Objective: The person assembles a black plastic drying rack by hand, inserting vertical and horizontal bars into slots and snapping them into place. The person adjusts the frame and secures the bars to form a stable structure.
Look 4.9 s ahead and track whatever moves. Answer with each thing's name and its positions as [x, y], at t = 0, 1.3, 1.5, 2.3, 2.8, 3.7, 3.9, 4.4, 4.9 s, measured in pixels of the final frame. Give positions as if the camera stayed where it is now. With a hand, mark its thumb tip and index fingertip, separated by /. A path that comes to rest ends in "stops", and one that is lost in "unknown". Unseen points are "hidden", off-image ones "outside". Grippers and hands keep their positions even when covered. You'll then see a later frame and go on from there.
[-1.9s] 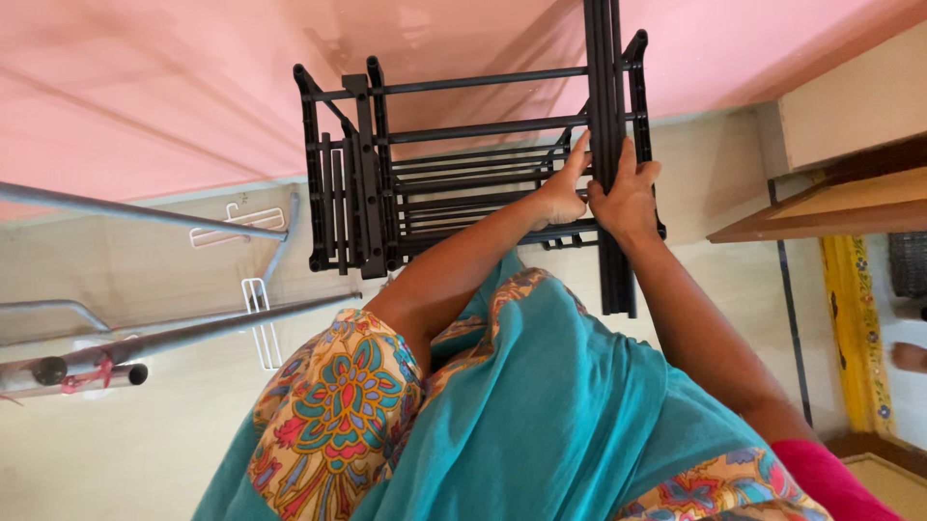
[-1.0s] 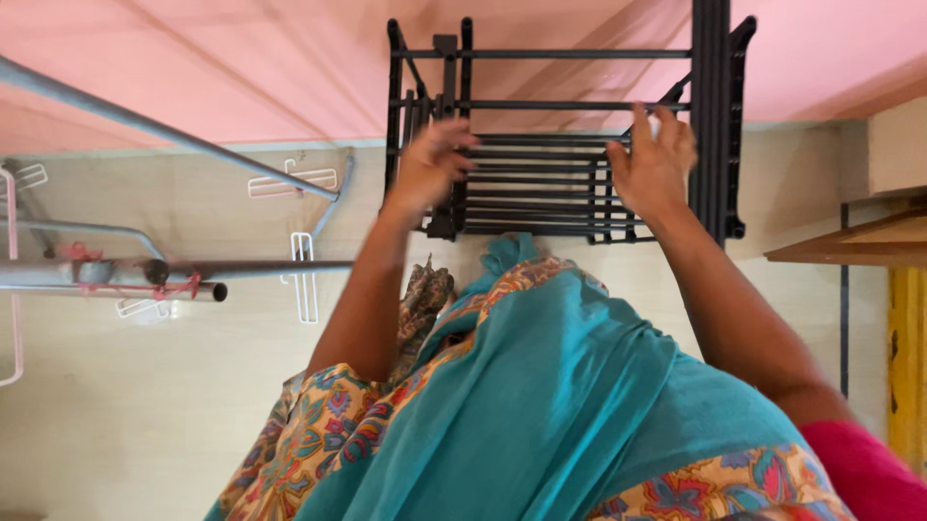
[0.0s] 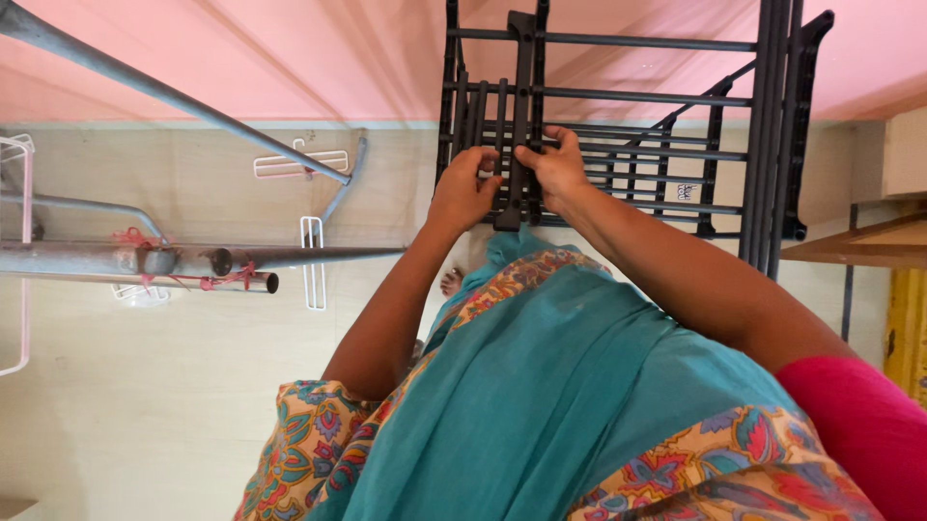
black plastic side bracket: [516, 122] [649, 99] [647, 100] [628, 94] [636, 95] stops
black plastic side bracket: [537, 110] [664, 113] [660, 114] [667, 112] [687, 109] stops
short black rod: [479, 127] [479, 127] [479, 127] [479, 127] [479, 127] [479, 127] [479, 127] [476, 151] [505, 137]
short black rod: [471, 127] [471, 127] [471, 127] [471, 127] [471, 127] [471, 127] [471, 127] [467, 151] [498, 137]
short black rod: [461, 123] [461, 123] [461, 123] [461, 123] [461, 123] [461, 123] [461, 123] [456, 145] [489, 129]
left hand: [501, 180]/[496, 152] [630, 190]/[613, 149] [628, 188]/[611, 148] [594, 173]/[596, 141] [597, 184]/[589, 145] [561, 160]/[559, 141] [457, 132]/[457, 123] [460, 161]/[445, 142] [495, 157]/[481, 138]
right hand: [520, 150]/[544, 132] [639, 153]/[657, 135] [639, 153]/[653, 135] [643, 149]/[651, 135] [647, 157]/[678, 129] [641, 147]/[658, 121] [572, 152]/[574, 137] [480, 156]/[493, 146] [504, 149]/[517, 134]

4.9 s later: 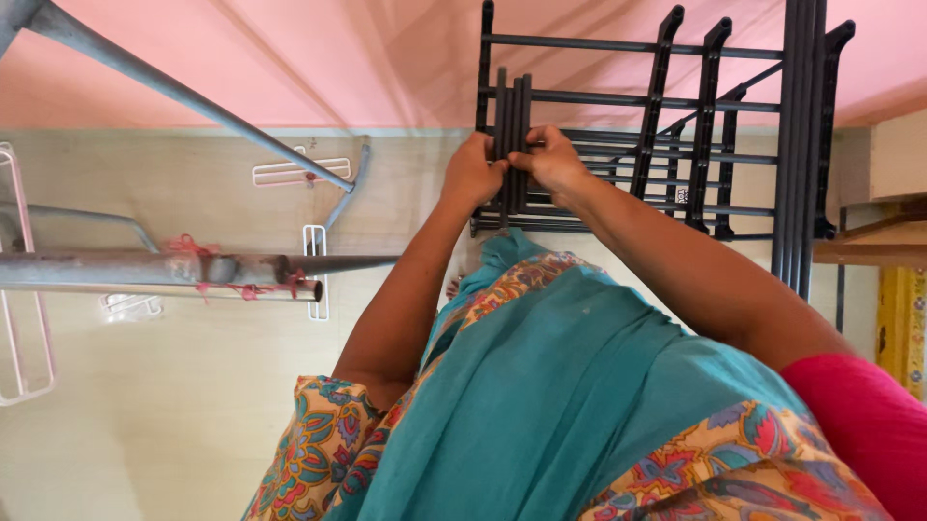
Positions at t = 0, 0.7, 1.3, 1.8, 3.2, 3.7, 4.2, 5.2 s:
short black rod: [524, 145] [576, 99] outside outside outside stops
short black rod: [516, 145] [557, 101] [473, 26] [481, 36] [498, 62] [547, 140] [552, 162] [543, 193]
short black rod: [508, 145] [547, 109] [465, 36] [473, 45] [483, 74] [447, 135] [482, 160] [511, 135]
short black rod: [500, 137] [539, 108] [459, 35] [467, 44] [475, 84] [443, 139] [478, 164] [505, 140]
left hand: [506, 164]/[491, 146] [568, 139]/[563, 110] [507, 27]/[485, 29] [506, 26]/[493, 29] [498, 60]/[512, 63] [474, 125]/[471, 130] [518, 189]/[494, 174] [532, 179]/[509, 167]
right hand: [514, 157]/[527, 142] [559, 124]/[569, 101] outside outside [538, 24]/[529, 26] [541, 136]/[551, 120] [536, 178]/[546, 161] [544, 204]/[545, 185]

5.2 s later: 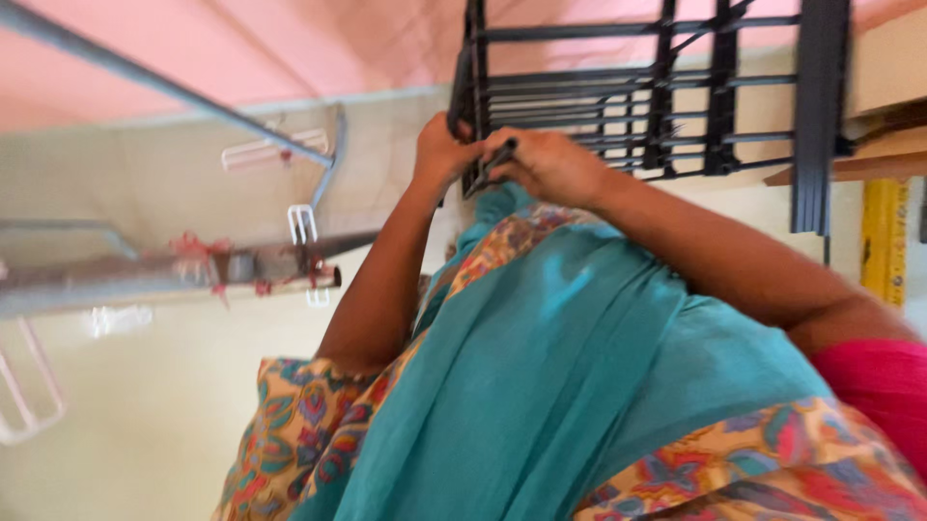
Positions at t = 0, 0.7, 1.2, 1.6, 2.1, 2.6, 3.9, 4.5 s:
short black rod: [492, 164] [459, 135] [417, 99] stops
short black rod: [462, 98] [737, 37] outside outside outside outside outside outside
short black rod: [456, 104] [709, 46] outside outside outside outside outside outside
left hand: [487, 145]/[461, 135] [654, 125]/[658, 102] [671, 103]/[675, 107] [754, 46]/[751, 40] outside outside outside outside
right hand: [494, 175]/[492, 155] [668, 103]/[610, 84] outside outside outside outside outside outside

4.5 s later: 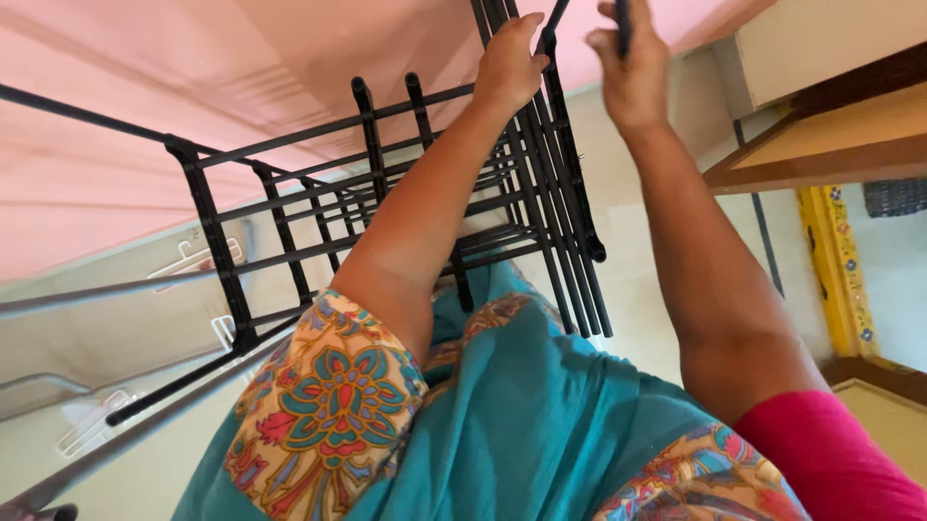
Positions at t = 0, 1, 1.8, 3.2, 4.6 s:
short black rod: [558, 12] [558, 12] [558, 12] [558, 12] outside
short black rod: [623, 22] [665, 231] [620, 261] [620, 257] [629, 257]
left hand: [542, 60]/[537, 16] [586, 262]/[582, 237] [591, 262]/[582, 242] [588, 257]/[586, 248] [584, 151]/[566, 118]
right hand: [595, 35]/outside [624, 237]/[648, 220] [589, 260]/[604, 250] [588, 240]/[597, 261] outside

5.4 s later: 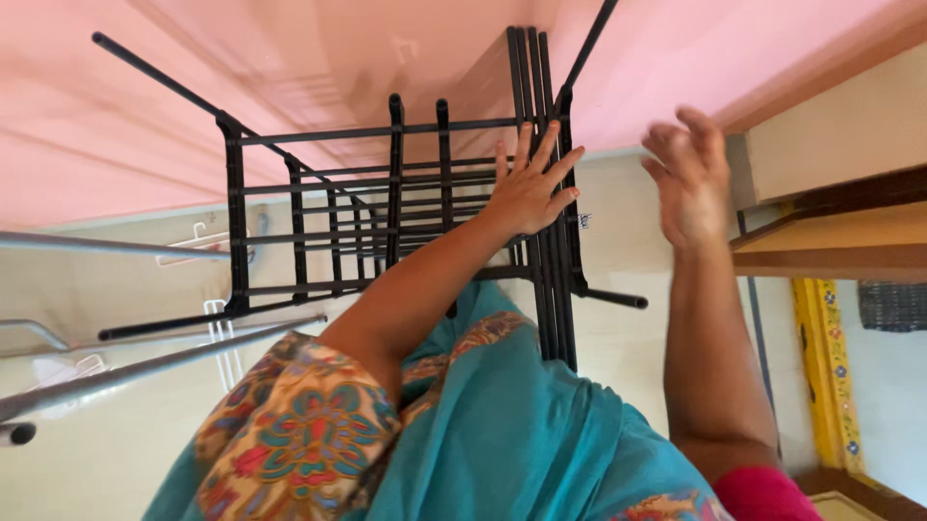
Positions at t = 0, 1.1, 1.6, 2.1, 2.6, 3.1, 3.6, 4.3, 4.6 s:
black plastic side bracket: [395, 191] [416, 195] [366, 211] [312, 202] [239, 169] [197, 195] [195, 194] [186, 203] [194, 191]
short black rod: [164, 326] [164, 326] [164, 326] [164, 326] [164, 326] [164, 326] [164, 326] [164, 326] [183, 340]
left hand: [580, 192]/[582, 148] [419, 240]/[398, 191] [384, 278]/[362, 218] [203, 217]/[218, 200] [184, 80]/[166, 50] [169, 57]/[165, 51] [180, 85]/[166, 57] [144, 343]/[200, 322] [152, 343]/[216, 321]
right hand: [678, 138]/[685, 114] [435, 262]/[439, 245] [356, 219]/[375, 172] [257, 137]/[279, 87] [177, 102]/[171, 63] [136, 144]/[141, 82] [143, 144]/[152, 95] [131, 177]/[136, 105] [187, 225]/[222, 168]

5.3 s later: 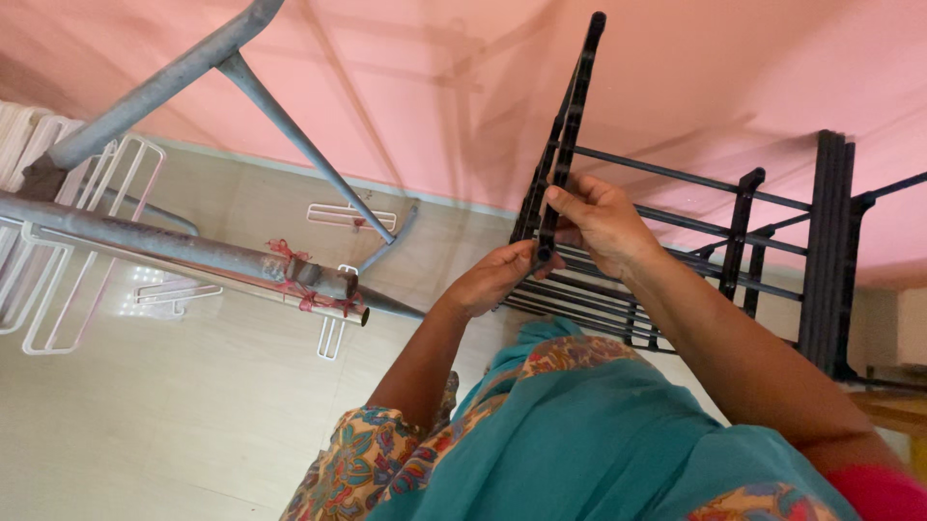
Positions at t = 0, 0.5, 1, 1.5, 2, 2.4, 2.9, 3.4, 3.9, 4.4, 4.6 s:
left hand: [529, 252]/[559, 257] [517, 251]/[548, 271] [508, 245]/[556, 266] [539, 249]/[530, 282] [539, 248]/[532, 283] [545, 255]/[546, 278] [541, 247]/[534, 282] [543, 252]/[555, 259] [535, 248]/[546, 272] [547, 253]/[535, 282] [549, 255]/[537, 283]
right hand: [554, 190]/[547, 193] [549, 196]/[542, 194] [550, 200]/[544, 193] [547, 205]/[542, 197] [549, 203]/[542, 202] [550, 207]/[543, 198] [548, 202]/[541, 201] [546, 202]/[541, 196] [635, 40]/[607, 53] [604, 7]/[588, 42] [603, 11]/[590, 42]

